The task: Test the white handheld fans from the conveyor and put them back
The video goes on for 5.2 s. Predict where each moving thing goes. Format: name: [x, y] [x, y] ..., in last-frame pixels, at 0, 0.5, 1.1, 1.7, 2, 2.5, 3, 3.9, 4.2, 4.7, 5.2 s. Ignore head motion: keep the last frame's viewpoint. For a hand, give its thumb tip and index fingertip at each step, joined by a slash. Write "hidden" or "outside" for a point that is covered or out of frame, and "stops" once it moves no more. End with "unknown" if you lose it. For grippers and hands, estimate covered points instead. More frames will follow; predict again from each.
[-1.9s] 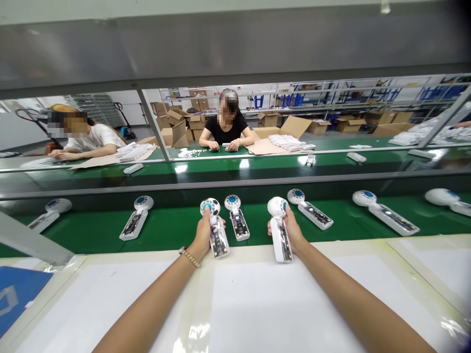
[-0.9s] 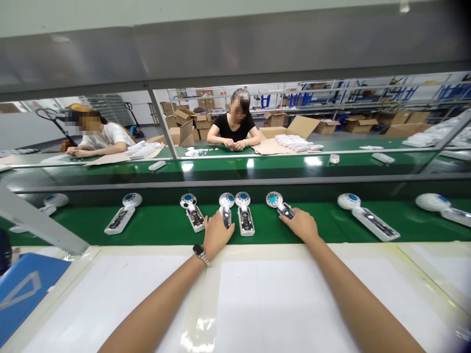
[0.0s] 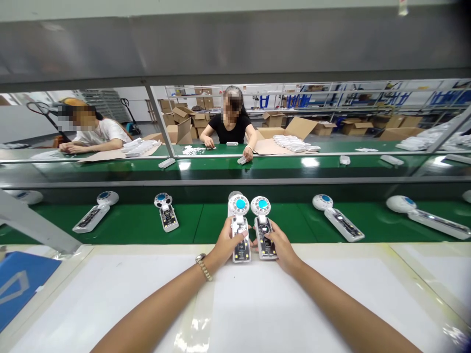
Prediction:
white handheld fan: [240, 230] [244, 233] [246, 231] [246, 231] [248, 232] [248, 232] [247, 234] [201, 214] [193, 207] stops
white handheld fan: [263, 228] [265, 228] [266, 229] [267, 229] [269, 231] [270, 232] [272, 234] [276, 213] [260, 213] stops
white handheld fan: [338, 218] [338, 218] [338, 218] [338, 218] [338, 218] [338, 218] [338, 218] [338, 218] [338, 218] [220, 218] [236, 238]
white handheld fan: [425, 217] [425, 217] [425, 217] [425, 217] [425, 217] [425, 217] [425, 217] [425, 217] [425, 217] [294, 222] [284, 238]
left hand: [249, 232]/[242, 220] [250, 241]/[247, 225] [250, 239]/[246, 224] [249, 239]/[246, 224] [252, 245]/[247, 226] [251, 246]/[247, 227] [251, 248]/[248, 226] [207, 206]/[200, 205] [227, 217]/[225, 213] [229, 225]/[219, 216] [239, 225]/[240, 224]
right hand: [265, 234]/[262, 219] [264, 233]/[262, 219] [263, 234]/[261, 220] [263, 235]/[261, 219] [263, 241]/[262, 221] [263, 242]/[264, 219] [265, 243]/[264, 222] [274, 206]/[273, 211] [286, 205]/[287, 200] [287, 226]/[300, 230] [273, 228]/[274, 221]

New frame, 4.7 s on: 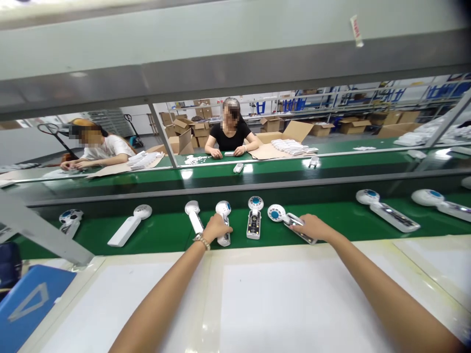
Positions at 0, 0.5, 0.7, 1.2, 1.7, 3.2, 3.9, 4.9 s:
white handheld fan: [223, 223] [238, 239] [248, 247] [247, 245] [246, 245] [249, 245] [237, 257] [192, 222]
white handheld fan: [291, 223] [279, 238] [269, 245] [267, 243] [268, 244] [270, 244] [290, 259] [278, 219]
left hand: [233, 230]/[223, 222] [241, 229]/[243, 228] [255, 250]/[253, 235] [254, 253]/[251, 236] [254, 253]/[251, 237] [256, 257]/[254, 237] [230, 224]/[245, 244] [225, 233]/[228, 222]
right hand: [290, 228]/[302, 231] [275, 230]/[276, 224] [274, 243]/[270, 232] [271, 246]/[269, 232] [270, 247]/[269, 231] [271, 253]/[269, 232] [296, 224]/[276, 244] [304, 219]/[302, 210]

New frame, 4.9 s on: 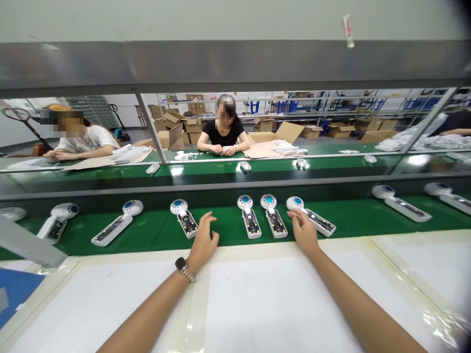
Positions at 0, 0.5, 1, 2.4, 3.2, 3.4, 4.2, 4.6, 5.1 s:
white handheld fan: [249, 217] [249, 217] [223, 219] [238, 235] [243, 236] stops
white handheld fan: [311, 216] [311, 216] [283, 216] [261, 232] [263, 233] stops
left hand: [214, 231]/[217, 220] [215, 231]/[217, 222] [222, 225]/[220, 226] [247, 245]/[242, 232] [251, 244]/[246, 231] [251, 244]/[248, 232] [250, 245]/[246, 231] [252, 249]/[246, 231] [251, 250]/[246, 232]
right hand: [292, 217]/[290, 209] [309, 217]/[305, 215] [283, 221]/[290, 219] [268, 240]/[265, 223] [266, 239]/[264, 223] [266, 239]/[266, 222] [267, 239]/[266, 223] [267, 243]/[266, 222] [267, 243]/[266, 223]

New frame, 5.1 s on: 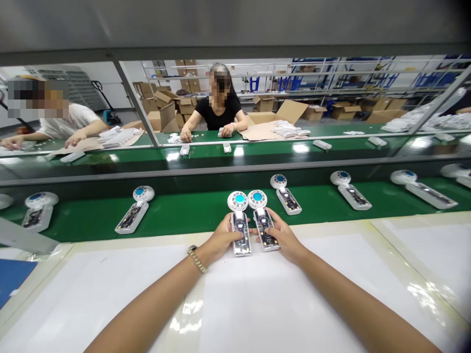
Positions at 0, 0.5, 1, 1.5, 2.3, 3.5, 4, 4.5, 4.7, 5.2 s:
white handheld fan: [239, 224] [239, 224] [235, 231] [207, 211] [4, 201] stops
white handheld fan: [263, 221] [263, 221] [271, 228] [270, 205] [96, 207] stops
white handheld fan: [285, 194] [285, 194] [285, 194] [285, 194] [226, 198] [240, 214] stops
white handheld fan: [350, 190] [350, 190] [350, 190] [350, 190] [284, 191] [277, 203] [259, 209] stops
left hand: [247, 235]/[242, 217] [247, 234]/[243, 218] [240, 217]/[245, 223] [226, 211]/[221, 207] [233, 221]/[233, 209] [246, 216]/[242, 208] [243, 221]/[241, 209] stops
right hand: [264, 229]/[264, 207] [264, 228]/[264, 207] [279, 211]/[264, 219] [272, 200]/[275, 190] [285, 201]/[293, 203] [260, 208]/[259, 205] [260, 217]/[259, 204] stops

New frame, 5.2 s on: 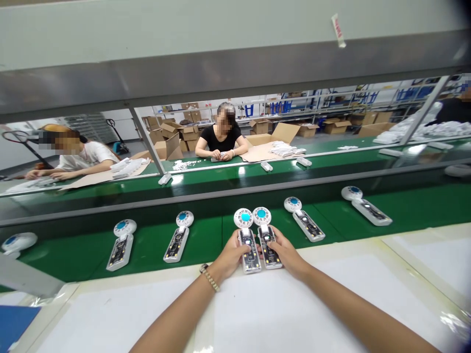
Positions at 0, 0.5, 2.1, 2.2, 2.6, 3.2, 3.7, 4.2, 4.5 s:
white handheld fan: [247, 240] [248, 240] [231, 244] [221, 237] [205, 221] [157, 236] stops
white handheld fan: [266, 237] [268, 237] [291, 245] [294, 240] [271, 220] [241, 226] stops
white handheld fan: [304, 219] [304, 219] [304, 219] [304, 219] [304, 219] [221, 230] [219, 228] [239, 236] [243, 240]
white handheld fan: [366, 206] [366, 206] [366, 206] [366, 206] [366, 206] [284, 217] [265, 219] [266, 231] [262, 237]
left hand: [254, 248]/[250, 234] [256, 251]/[250, 234] [218, 218]/[235, 227] [208, 215]/[226, 225] [211, 222]/[200, 212] [229, 231]/[217, 226] [233, 227]/[223, 219] [247, 240]/[242, 227] [250, 245]/[245, 229]
right hand: [266, 242]/[264, 226] [267, 247]/[264, 226] [295, 218]/[280, 231] [301, 213]/[285, 227] [271, 219]/[272, 213] [284, 220]/[288, 212] [273, 222]/[273, 217] [269, 231]/[267, 220] [265, 238]/[262, 224]

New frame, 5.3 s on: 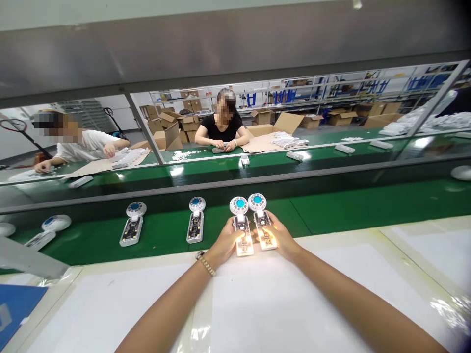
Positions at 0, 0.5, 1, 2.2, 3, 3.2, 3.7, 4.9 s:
white handheld fan: [241, 227] [241, 226] [242, 226] [242, 227] [236, 233] [232, 219] [219, 219] [219, 219]
white handheld fan: [262, 222] [263, 222] [263, 222] [263, 222] [275, 229] [270, 212] [255, 211] [255, 211]
left hand: [247, 232]/[244, 219] [247, 232]/[243, 220] [248, 234]/[243, 220] [249, 235]/[243, 220] [236, 214]/[242, 222] [241, 222]/[234, 213] [261, 249]/[273, 237] [257, 251]/[262, 241]
right hand: [262, 226]/[261, 212] [261, 226]/[262, 211] [263, 229]/[261, 212] [264, 231]/[262, 212] [274, 210]/[265, 222] [270, 218]/[275, 203] [256, 253]/[250, 253] [257, 259]/[257, 258]

